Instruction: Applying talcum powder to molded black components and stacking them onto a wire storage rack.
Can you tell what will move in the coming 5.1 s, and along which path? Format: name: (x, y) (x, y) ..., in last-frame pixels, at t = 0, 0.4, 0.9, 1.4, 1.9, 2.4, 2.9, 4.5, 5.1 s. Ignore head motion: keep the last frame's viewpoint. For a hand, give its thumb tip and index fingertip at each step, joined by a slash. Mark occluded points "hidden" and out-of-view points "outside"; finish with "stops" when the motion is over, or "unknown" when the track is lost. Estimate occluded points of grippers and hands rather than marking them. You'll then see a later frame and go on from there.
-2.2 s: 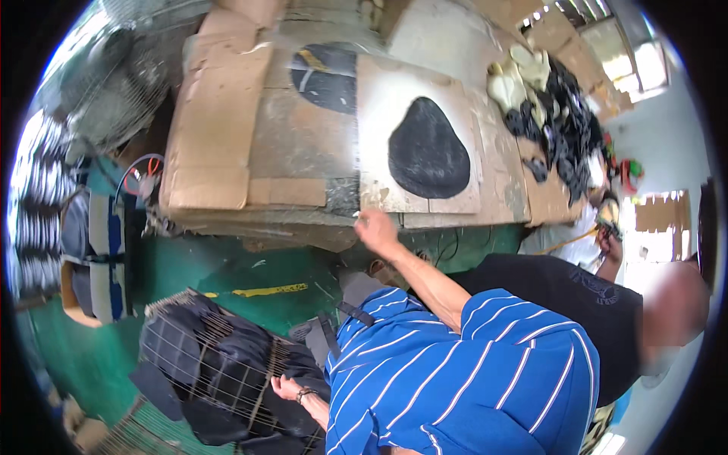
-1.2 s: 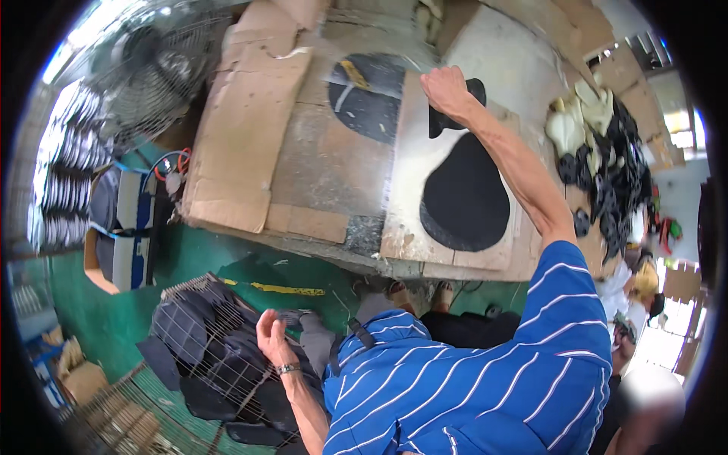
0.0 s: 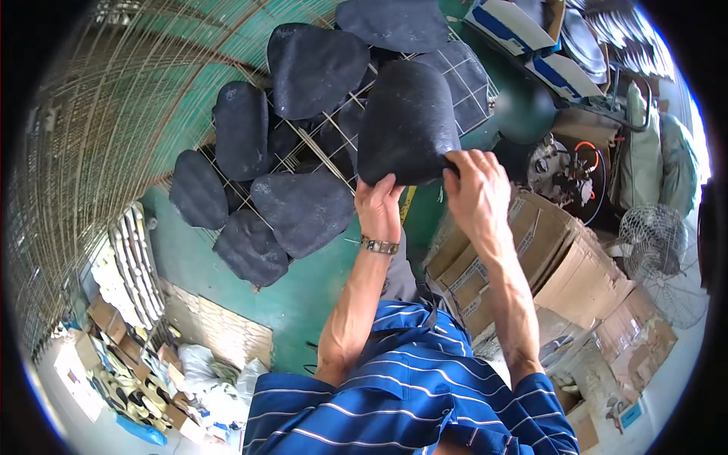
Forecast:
black saddle-shaped cover: (406, 123) (373, 140) (384, 137) stops
black saddle-shaped cover: (465, 381) (465, 381) (465, 381) (465, 381) (465, 381) (465, 381) (500, 388) (523, 103) (461, 82)
left hand: (391, 177)/(382, 160) (374, 187)/(359, 189) (372, 201)/(345, 187) (415, 229)/(411, 205) (463, 239)/(473, 221) (448, 246)/(457, 228) (482, 290)/(486, 276) (496, 84)/(464, 33) (446, 89)/(436, 79)
right hand: (453, 173)/(455, 158) (417, 177)/(422, 155) (462, 266)/(468, 255) (481, 329)/(483, 322) (464, 361)/(462, 358) (461, 384)/(460, 388) (518, 397)/(517, 397) (560, 98)/(560, 99) (468, 95)/(478, 99)

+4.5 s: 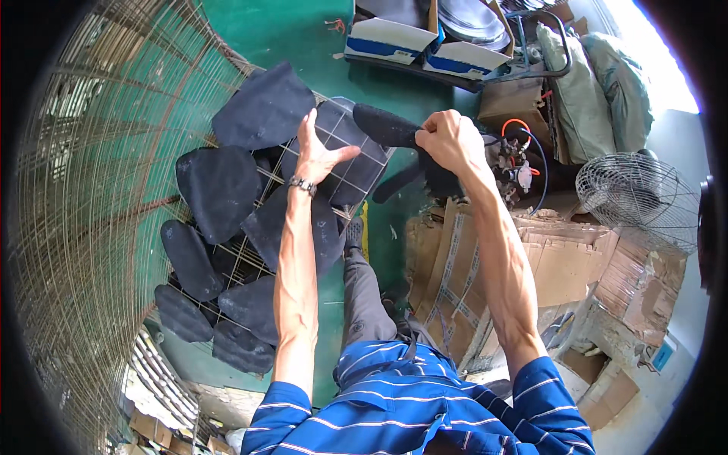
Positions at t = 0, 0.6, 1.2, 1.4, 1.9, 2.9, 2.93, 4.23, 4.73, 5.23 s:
black saddle-shaped cover: (404, 142) (347, 142) (344, 153) stops
wire grid shelf: hidden hidden hidden hidden hidden (301, 172) (301, 173) (268, 220) stops
black saddle-shaped cover: hidden hidden hidden hidden hidden (496, 399) (495, 399) (516, 320) (384, 107) (267, 105)
left hand: (358, 150)/(311, 110) (329, 164)/(319, 155) (278, 166)/(268, 149) (159, 157)/(128, 150) (92, 215)/(58, 233) (408, 287)/(405, 271) (410, 288)/(407, 272) (517, 307)/(514, 298) (367, 102)/(366, 73) (212, 120)/(219, 133)
right hand: (423, 135)/(427, 131) (338, 175)/(354, 168) (423, 267)/(428, 255) (429, 276)/(432, 265) (447, 297)/(450, 292) (476, 389)/(477, 392) (476, 390)/(477, 391) (531, 326)/(535, 321) (436, 183)/(451, 165) (417, 245)/(422, 229)

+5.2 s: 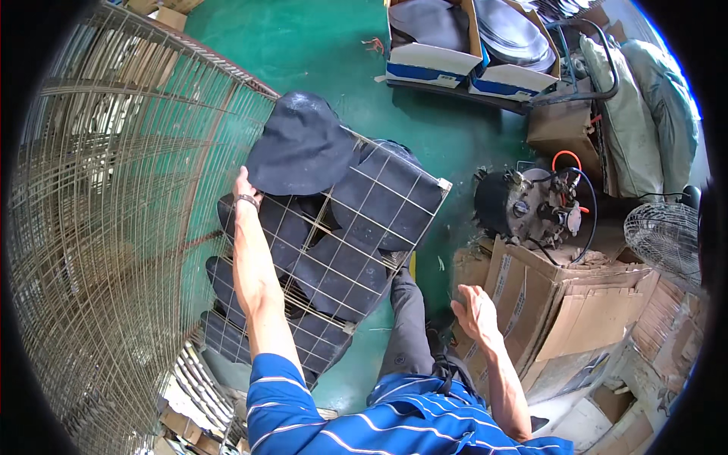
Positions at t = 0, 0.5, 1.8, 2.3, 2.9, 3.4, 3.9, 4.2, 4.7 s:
black saddle-shaped cover: hidden (521, 425) (521, 425) (535, 427) (574, 412) (372, 339) (251, 239) stops
left hand: (242, 165)/(252, 176) (382, 262)/(361, 247) (465, 348)/(466, 329) (475, 363)/(476, 348) (553, 417)/(555, 409) (371, 367)/(360, 339) (238, 283)/(237, 272) (265, 285)/(268, 288) (401, 330)/(394, 313)
right hand: (456, 305)/(463, 288) (464, 333)/(472, 319) (508, 422)/(508, 426) (539, 426)/(539, 424) (585, 415)/(589, 415) (424, 387)/(442, 359) (403, 347)/(409, 329) (427, 355)/(434, 341) (482, 383)/(487, 377)

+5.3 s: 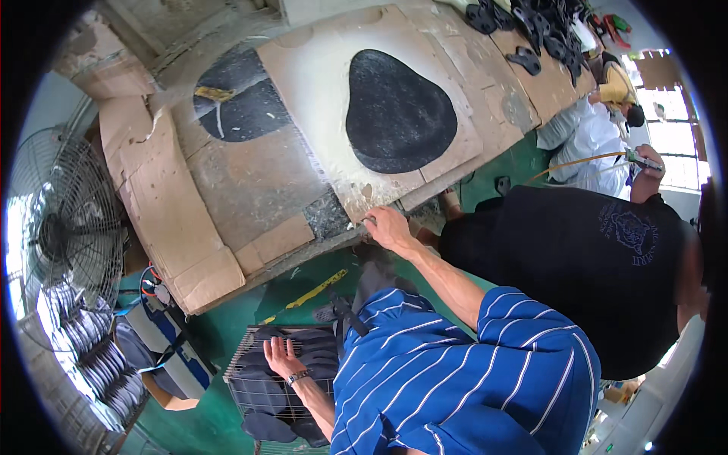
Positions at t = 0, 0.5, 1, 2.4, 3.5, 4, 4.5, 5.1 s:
black saddle-shaped cover: (398, 114) (398, 114) (391, 94) (337, 450) (375, 416) (375, 423) stops
left hand: (272, 344)/(264, 340) (297, 327)/(289, 323) (304, 325)/(296, 324) (348, 453)/(344, 454) (399, 411)/(393, 404) (363, 408)/(369, 396) (322, 358)/(324, 355) (320, 337)/(318, 335)
right hand: (368, 224)/(370, 218) (405, 152)/(413, 145) (413, 115)/(416, 114) outside/(322, 448) (328, 367)/(319, 361) (323, 344)/(316, 332) (342, 256)/(343, 249) (392, 151)/(398, 140)

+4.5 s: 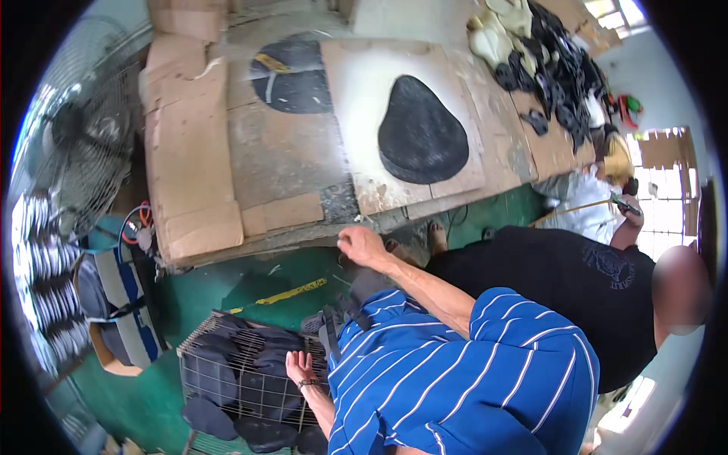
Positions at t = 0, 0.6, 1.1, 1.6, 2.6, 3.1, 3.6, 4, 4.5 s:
black saddle-shaped cover: (421, 132) (421, 132) (402, 96) (427, 80) (290, 423) outside outside (380, 453) outside
left hand: (288, 352)/(289, 351) (293, 327)/(291, 326) (296, 326)/(290, 323) (298, 314)/(288, 303) (290, 374)/(285, 371) outside (393, 434)/(402, 436) (384, 431)/(382, 439) (367, 439)/(372, 443)
right hand: (341, 243)/(342, 238) (407, 163)/(414, 156) (392, 81)/(393, 82) (427, 43)/(428, 43) (272, 389)/(266, 389) outside (378, 454)/outside (328, 415)/(322, 422) (319, 351)/(309, 346)

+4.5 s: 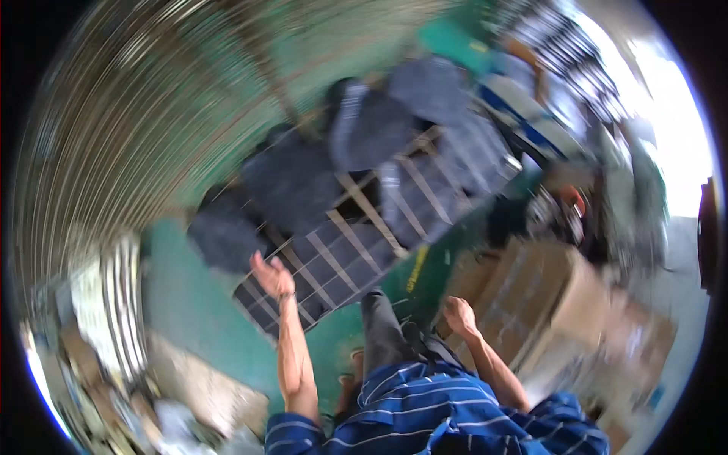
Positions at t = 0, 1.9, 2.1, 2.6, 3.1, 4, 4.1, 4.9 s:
left hand: (274, 256)/(257, 252) (491, 350)/(492, 341) (491, 351)/(491, 342) (504, 362)/(505, 356) (505, 378)/(506, 371) (503, 395)/(512, 394) (503, 398)/(513, 397) (510, 424)/(512, 423)
right hand: (446, 309)/(450, 300) (487, 440)/(482, 444) (504, 437)/(502, 444) (507, 428)/(508, 432) (496, 416)/(500, 419) (498, 414)/(498, 414) (498, 414)/(498, 414) (499, 433)/(502, 435)

